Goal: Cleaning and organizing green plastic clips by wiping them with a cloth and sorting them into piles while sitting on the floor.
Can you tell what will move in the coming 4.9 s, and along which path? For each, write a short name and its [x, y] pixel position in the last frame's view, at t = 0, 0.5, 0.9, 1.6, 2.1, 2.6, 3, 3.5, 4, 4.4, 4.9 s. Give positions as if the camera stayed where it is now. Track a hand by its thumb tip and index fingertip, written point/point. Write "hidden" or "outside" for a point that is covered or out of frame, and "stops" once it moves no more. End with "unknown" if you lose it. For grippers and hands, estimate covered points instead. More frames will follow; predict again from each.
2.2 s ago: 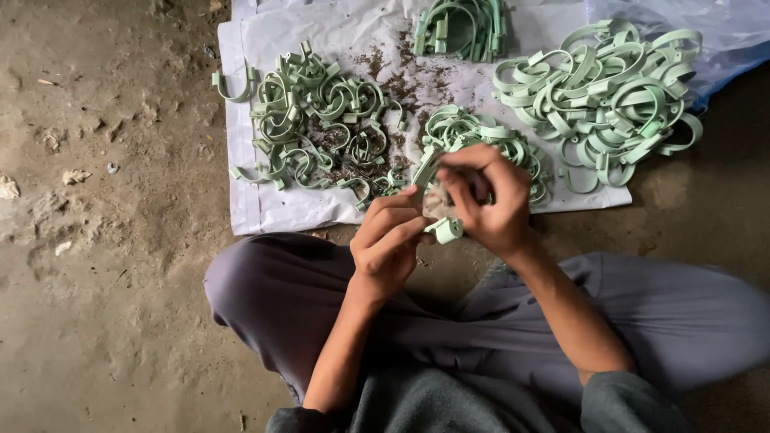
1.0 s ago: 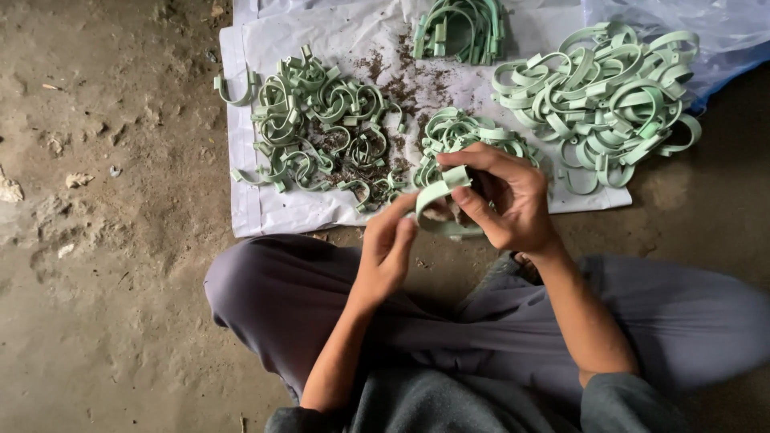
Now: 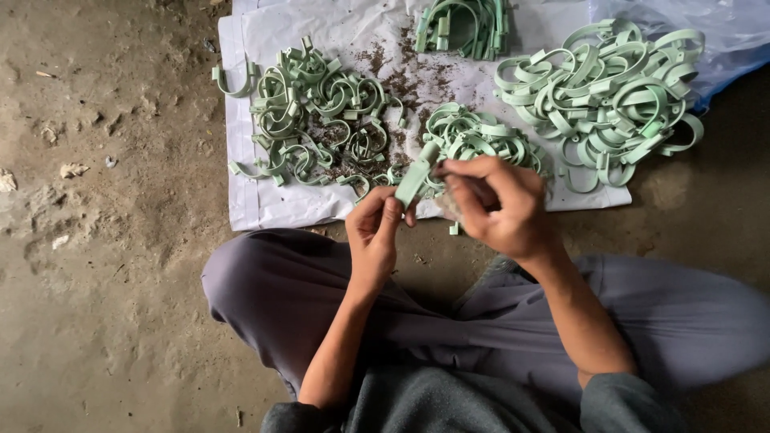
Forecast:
curved green plastic clip: [416, 176] [416, 169] [419, 168] [430, 192] [441, 214] [442, 235] [442, 176] [440, 163] [434, 176] [454, 181] [436, 172]
dirty brown-grey cloth rag: [464, 198] [457, 201] [451, 215] [463, 203] [496, 188] [449, 211] [474, 189] [479, 187] [464, 219] [478, 197] [479, 196]
left hand: [396, 193]/[416, 201] [415, 199]/[425, 196] [403, 197]/[413, 198] [410, 208]/[422, 209] [429, 236]/[435, 227] [433, 230]/[448, 235] [449, 226]/[416, 195] [438, 211]/[437, 209] [442, 217]/[436, 215] [450, 227]/[444, 236] [423, 212]/[411, 230]
right hand: [456, 178]/[448, 168] [446, 177]/[437, 168] [420, 199]/[420, 202] [471, 181]/[474, 184] [511, 128]/[513, 135] [437, 189]/[411, 171] [468, 160]/[467, 133] [469, 148]/[500, 117] [435, 164]/[450, 172] [474, 154]/[492, 172] [475, 151]/[493, 159]

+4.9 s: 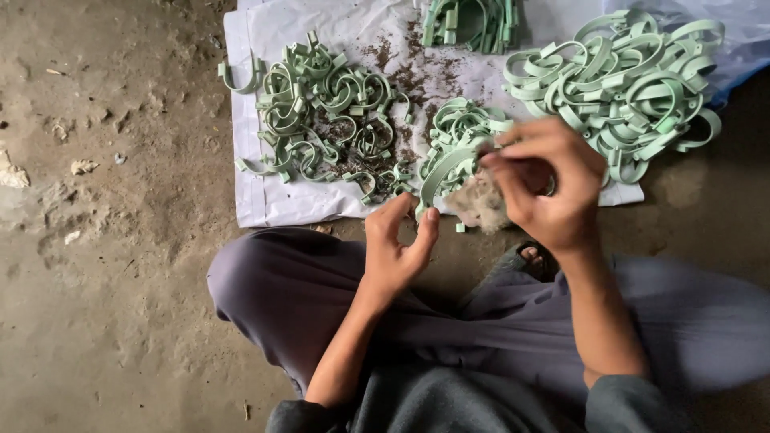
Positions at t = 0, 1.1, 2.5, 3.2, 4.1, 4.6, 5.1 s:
curved green plastic clip: [443, 170] [422, 224] [379, 196] [372, 210] [365, 213] [394, 213] [437, 141]
dirty brown-grey cloth rag: [487, 195] [453, 230] [449, 233] [455, 221] [454, 226] [477, 248] [464, 220]
left hand: [429, 210]/[418, 229] [412, 205]/[424, 201] [352, 186]/[363, 167] [413, 197]/[405, 190] [404, 198]/[397, 199] [438, 215]/[407, 201] [446, 215]/[429, 180]
right hand: [483, 149]/[501, 157] [430, 216]/[442, 208] [420, 206]/[422, 205] [430, 198]/[442, 197] [428, 201]/[439, 204] [436, 209]/[419, 223] [426, 209]/[437, 196]

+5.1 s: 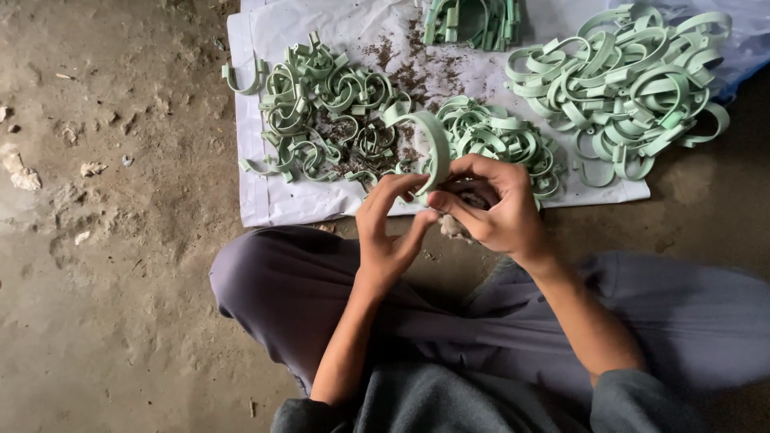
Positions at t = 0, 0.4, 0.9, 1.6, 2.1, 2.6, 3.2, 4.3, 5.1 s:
curved green plastic clip: [433, 138] [407, 146] [432, 155] [439, 164] [657, 146] outside [737, 15] [536, 73] hidden
dirty brown-grey cloth rag: [462, 216] [461, 200] [466, 201] [489, 246] [476, 201] [441, 176] [442, 224] [421, 231] [419, 235]
left hand: [443, 212]/[427, 177] [409, 185]/[417, 184] [414, 193]/[420, 194] [482, 286]/[427, 170] [437, 267]/[453, 255] [427, 193]/[422, 186] [464, 266]/[471, 258] [441, 271]/[436, 256] [446, 263]/[445, 259]
right hand: [424, 206]/[434, 193] [452, 183]/[454, 160] [468, 135]/[466, 139] [452, 199]/[452, 184] [650, 211]/[675, 204] outside outside/[702, 70] [504, 100]/[527, 109] [502, 145]/[506, 134]

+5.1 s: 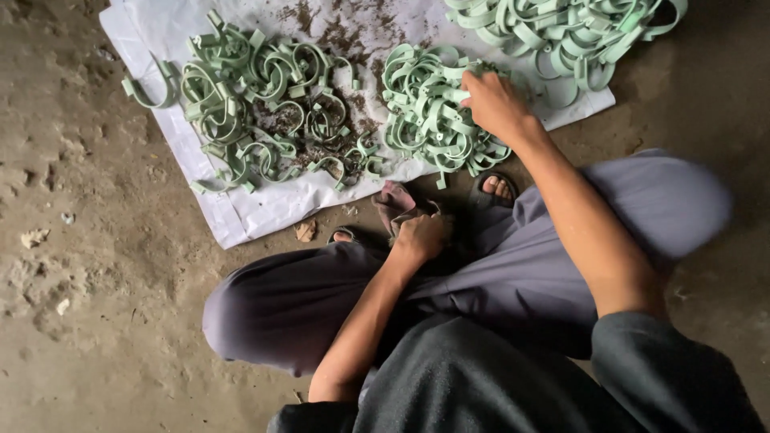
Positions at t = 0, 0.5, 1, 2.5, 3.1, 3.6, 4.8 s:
dirty brown-grey cloth rag: [404, 210] [426, 204] [432, 179] [486, 186] [439, 263] [441, 290] [450, 283]
curved green plastic clip: hidden hidden hidden [367, 179] [384, 214] [382, 239] [387, 222]
left hand: [438, 232]/[436, 226] [453, 223]/[450, 201] [412, 205]/[412, 195] [383, 217]/[378, 202] [405, 263]/[389, 247] [407, 302]/[393, 267] [391, 267]/[401, 267]
right hand: [466, 104]/[467, 90] [434, 173]/[431, 156] [473, 165]/[460, 150] [486, 152]/[477, 139] [412, 279]/[429, 218] [411, 284]/[418, 267] [401, 269]/[402, 279]

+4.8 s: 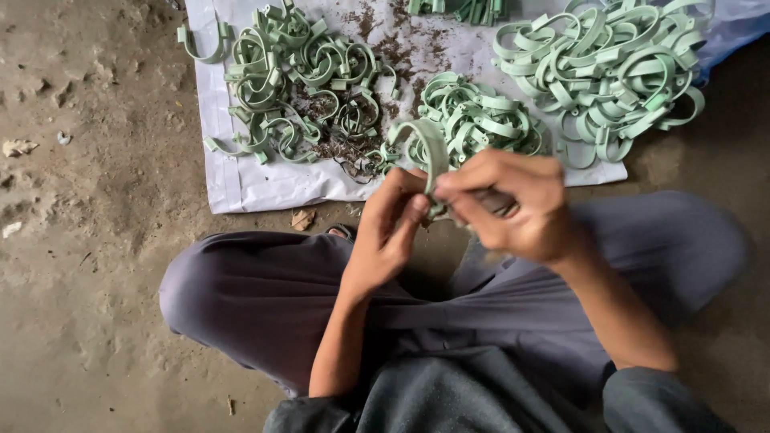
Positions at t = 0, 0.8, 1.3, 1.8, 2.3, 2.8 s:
dirty brown-grey cloth rag: [491, 207] [473, 184] [486, 197] [498, 202] [529, 177] [511, 189]
curved green plastic clip: [430, 147] [425, 153] [446, 146] [451, 148] [456, 164] [462, 179]
left hand: [420, 197]/[428, 205] [412, 196]/[431, 188] [437, 188]/[448, 195] [437, 190]/[447, 197] [436, 197]/[455, 209] [442, 208]/[445, 218]
right hand: [440, 185]/[440, 192] [450, 182]/[461, 148] [458, 172]/[457, 165] [472, 180]/[468, 180] [514, 139]/[509, 129] [483, 167]/[479, 160]

